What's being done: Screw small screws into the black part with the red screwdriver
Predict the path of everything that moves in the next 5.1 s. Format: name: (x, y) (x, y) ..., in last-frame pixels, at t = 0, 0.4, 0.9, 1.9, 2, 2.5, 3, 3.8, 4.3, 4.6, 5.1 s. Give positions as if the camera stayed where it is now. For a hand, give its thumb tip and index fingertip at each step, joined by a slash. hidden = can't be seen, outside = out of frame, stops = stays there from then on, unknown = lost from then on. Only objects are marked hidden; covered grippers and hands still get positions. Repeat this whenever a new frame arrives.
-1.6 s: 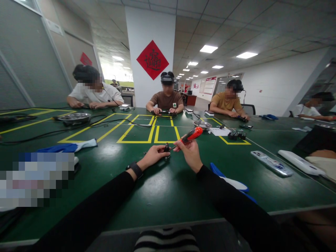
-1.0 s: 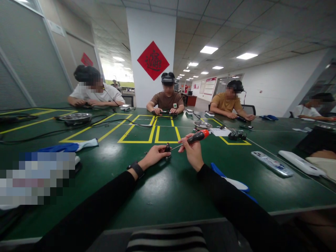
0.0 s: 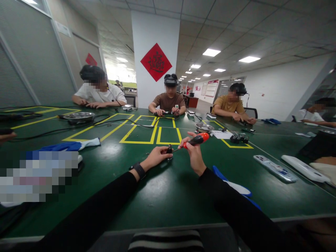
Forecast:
red and black screwdriver: (194, 141) (194, 143) (191, 139) (193, 141) (192, 141) (195, 140) (193, 146) (192, 148) (193, 148) (192, 144) (193, 144)
right hand: (187, 143)/(188, 134) (182, 145)/(185, 141) (182, 145)/(183, 139) (183, 144)/(187, 137) (185, 144)/(187, 135) (187, 142)/(190, 135) (181, 147)/(184, 146) (179, 149)/(183, 147) (180, 148)/(183, 147) (181, 146)/(183, 142) (181, 146)/(184, 143)

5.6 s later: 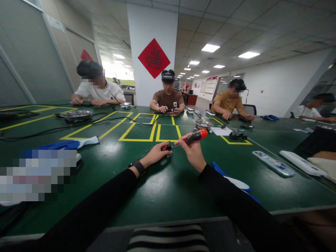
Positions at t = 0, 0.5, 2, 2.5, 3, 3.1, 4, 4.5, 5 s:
red and black screwdriver: (192, 139) (193, 138) (197, 140) (199, 141) (189, 142) (189, 141) (178, 143) (181, 142) (183, 138)
left hand: (172, 153)/(171, 149) (172, 152)/(171, 149) (169, 155)/(171, 144) (170, 155)/(170, 143) (152, 139)/(153, 135) (150, 140)/(150, 140) (152, 142)/(153, 146) (153, 147)/(155, 143) (156, 143)/(154, 144)
right hand: (181, 141)/(183, 139) (183, 140)/(185, 138) (189, 135)/(190, 139) (189, 137)/(190, 140) (185, 139)/(185, 143) (184, 140)/(185, 142) (178, 145)/(178, 142) (182, 142)/(181, 140) (186, 138)/(185, 136)

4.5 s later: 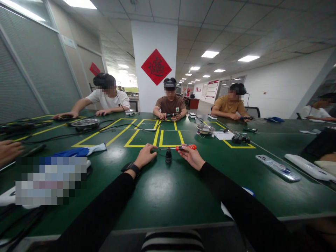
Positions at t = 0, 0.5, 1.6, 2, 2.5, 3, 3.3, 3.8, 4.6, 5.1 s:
red and black screwdriver: (182, 148) (184, 143) (177, 162) (177, 162) (177, 162) (177, 162) (177, 162) (177, 162) (172, 165) (177, 158)
left hand: (156, 153)/(158, 149) (159, 149)/(157, 150) (170, 156)/(170, 160) (169, 155)/(169, 160) (169, 161)/(171, 149) (171, 162)/(171, 156) (171, 162)/(171, 156) (172, 159)/(172, 152) (172, 158)/(175, 150) (175, 159)/(174, 148)
right hand: (184, 147)/(183, 145) (188, 144)/(186, 142) (174, 156)/(173, 156) (173, 156)/(172, 155) (173, 157)/(173, 157) (172, 159)/(172, 159) (172, 158)/(172, 158) (181, 151)/(175, 151) (180, 162)/(175, 160) (180, 158)/(177, 154)

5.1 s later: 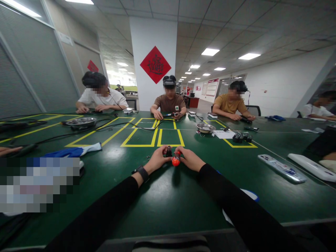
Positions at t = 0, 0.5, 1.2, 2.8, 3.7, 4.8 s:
red and black screwdriver: (176, 159) (193, 140) (189, 143) (192, 138) (189, 143) (188, 138)
right hand: (180, 158)/(176, 154) (186, 145)/(185, 141) (182, 148)/(181, 144) (185, 142)/(185, 139) (179, 148)/(181, 144) (182, 144)/(182, 139)

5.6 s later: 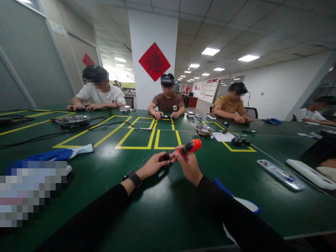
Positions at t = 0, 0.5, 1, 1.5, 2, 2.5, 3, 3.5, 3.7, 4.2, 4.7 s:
red and black screwdriver: (187, 148) (188, 150) (189, 149) (188, 144) (187, 145) (190, 149) (192, 152) (193, 152) (192, 149) (191, 148) (191, 155)
right hand: (176, 154)/(174, 151) (178, 156)/(174, 156) (178, 155)/(175, 155) (182, 149)/(180, 144) (178, 152)/(180, 147) (180, 152)/(180, 148) (180, 151)/(186, 150) (179, 151)/(184, 151) (181, 149)/(183, 144) (180, 150)/(182, 149) (178, 153)/(177, 158)

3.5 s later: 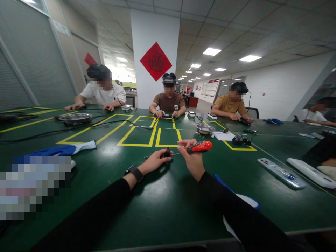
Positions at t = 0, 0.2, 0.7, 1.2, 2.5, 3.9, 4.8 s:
right hand: (180, 147)/(185, 147) (183, 145)/(184, 141) (181, 146)/(183, 145) (180, 149)/(178, 154) (181, 146)/(185, 144) (199, 142)/(195, 145) (182, 152)/(182, 147)

